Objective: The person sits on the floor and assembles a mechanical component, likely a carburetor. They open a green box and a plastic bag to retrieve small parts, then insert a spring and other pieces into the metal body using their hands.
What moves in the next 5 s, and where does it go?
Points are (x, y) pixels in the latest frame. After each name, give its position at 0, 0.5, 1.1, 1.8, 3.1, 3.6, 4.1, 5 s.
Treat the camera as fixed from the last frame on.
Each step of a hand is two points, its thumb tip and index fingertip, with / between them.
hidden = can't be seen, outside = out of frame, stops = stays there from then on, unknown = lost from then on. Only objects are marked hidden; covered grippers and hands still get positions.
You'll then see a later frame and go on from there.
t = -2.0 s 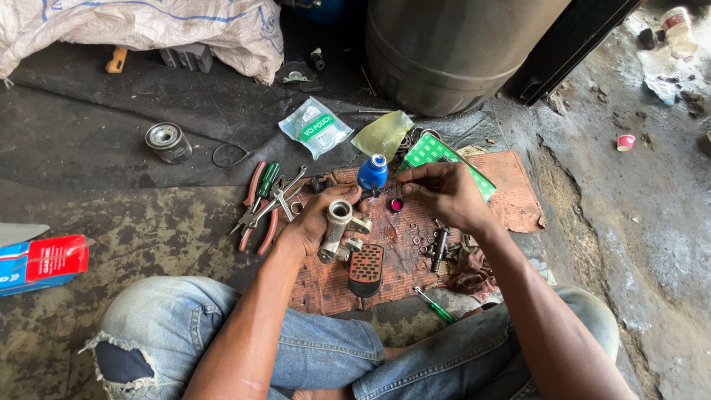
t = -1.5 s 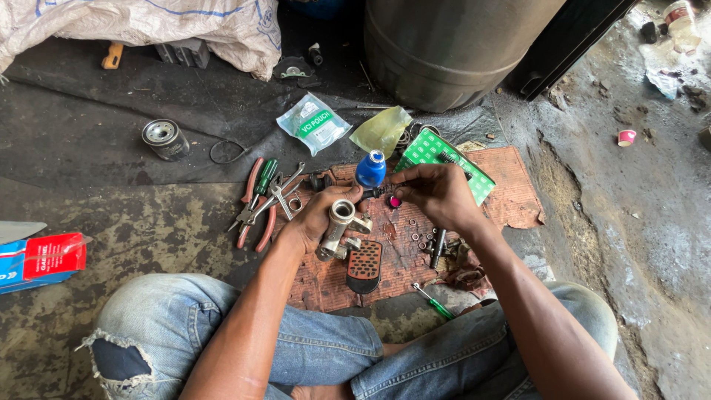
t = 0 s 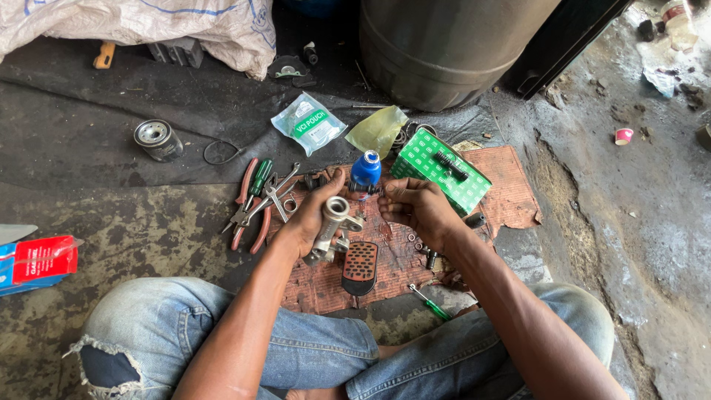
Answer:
silver metal cylinder body: (330, 227) (340, 239) (323, 225) (322, 224) (326, 225) (327, 228) (331, 227) (320, 220)
small black piston with seals: (372, 191) (393, 184) (372, 197) (365, 193) (374, 201) (377, 205) (373, 217) (362, 197)
left hand: (337, 174)/(354, 203) (359, 191)/(364, 218) (337, 180)/(335, 205) (333, 179)/(331, 204) (346, 189)/(345, 205) (349, 199)/(347, 208) (340, 204)/(349, 206) (328, 183)/(330, 198)
right hand: (390, 186)/(385, 188) (370, 205)/(367, 187) (416, 220)/(405, 202) (418, 221)/(392, 196) (373, 224)/(364, 193) (376, 230)/(369, 200) (373, 239)/(368, 206) (406, 220)/(398, 187)

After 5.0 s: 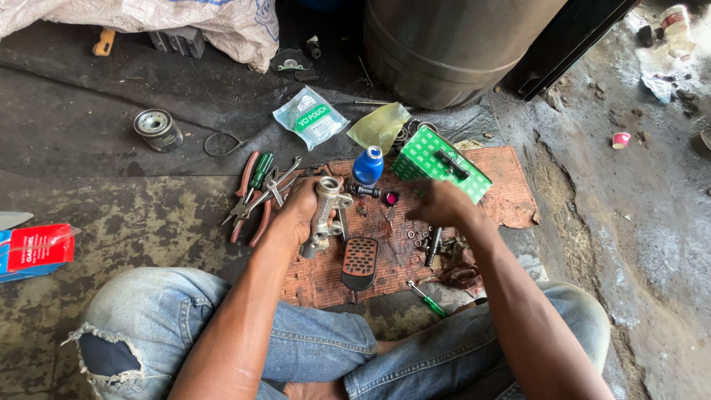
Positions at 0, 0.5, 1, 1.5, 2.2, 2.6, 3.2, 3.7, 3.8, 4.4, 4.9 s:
small black piston with seals: (366, 191) (363, 190) (364, 191) (371, 190) (373, 182) (370, 178) (364, 181) (373, 186) (376, 188) (380, 179) (370, 179)
left hand: (332, 177)/(334, 192) (324, 180)/(335, 190) (329, 177)/(335, 191) (342, 180)/(333, 195) (344, 175)/(343, 198) (339, 174)/(339, 193) (337, 173)/(333, 195) (346, 175)/(340, 198) (348, 179)/(342, 199) (347, 177)/(345, 198) (340, 178)/(342, 196)
right hand: (408, 215)/(401, 183) (408, 224)/(392, 199) (385, 209)/(384, 197) (378, 202)/(381, 189) (384, 194)/(380, 178) (387, 191)/(385, 192) (421, 217)/(397, 194) (389, 198)/(389, 187) (388, 197)/(386, 185) (388, 189)/(387, 184) (414, 209)/(398, 197)

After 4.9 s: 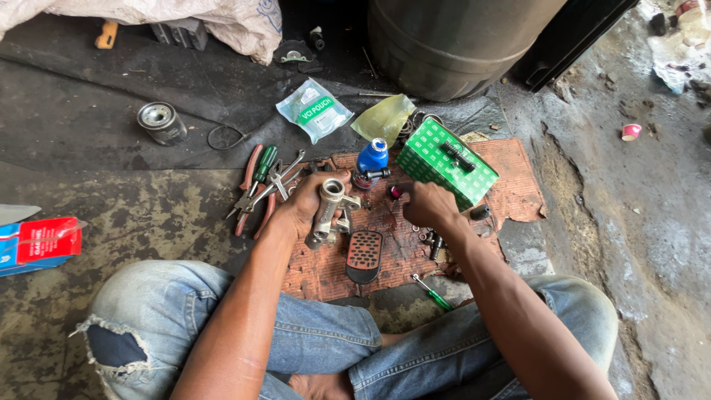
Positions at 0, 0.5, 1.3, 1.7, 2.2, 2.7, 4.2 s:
silver metal cylinder body: (328, 208) (330, 211) (337, 209) (339, 211) (345, 214) (347, 216) (331, 231)
small black piston with seals: (374, 174) (379, 180) (402, 170) (404, 166) (370, 191) (367, 199) hidden
left hand: (345, 173)/(346, 191) (350, 175)/(346, 195) (348, 172)/(356, 192) (348, 174)/(357, 191) (353, 179)/(361, 199) (356, 178)/(357, 200) (356, 214)/(353, 230)
right hand: (418, 205)/(402, 192) (397, 195)/(398, 182) (420, 175)/(411, 162) (416, 171)/(407, 153) (385, 196)/(377, 179) (374, 209)/(369, 190) (391, 231)/(369, 214)

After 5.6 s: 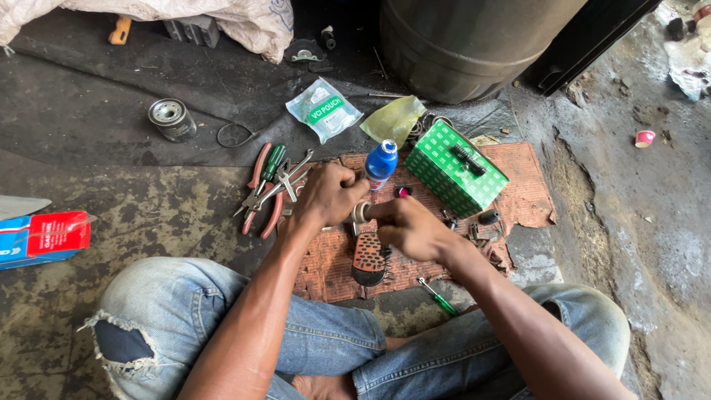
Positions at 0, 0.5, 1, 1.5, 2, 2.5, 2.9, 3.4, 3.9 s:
silver metal cylinder body: (353, 216) (346, 206) (354, 210) (355, 210) (356, 211) (350, 218) (347, 213) (343, 215) (323, 201)
small black piston with seals: hidden (420, 179) (390, 186) (379, 196) (372, 201) (362, 209) (356, 200) (349, 201) (322, 176)
left hand: (360, 186)/(342, 201) (355, 178)/(336, 195) (364, 180)/(348, 203) (361, 180)/(349, 203) (360, 181)/(346, 203) (359, 188)/(353, 207) (350, 178)/(362, 194) (352, 192)/(354, 190) (319, 163)/(325, 166)
right hand: (392, 239)/(361, 218) (434, 190)/(418, 160) (401, 192)/(396, 166) (392, 206)/(376, 186) (382, 209)/(375, 189) (373, 219)/(368, 201) (364, 210)/(364, 192) (383, 211)/(397, 191) (473, 262)/(475, 257)

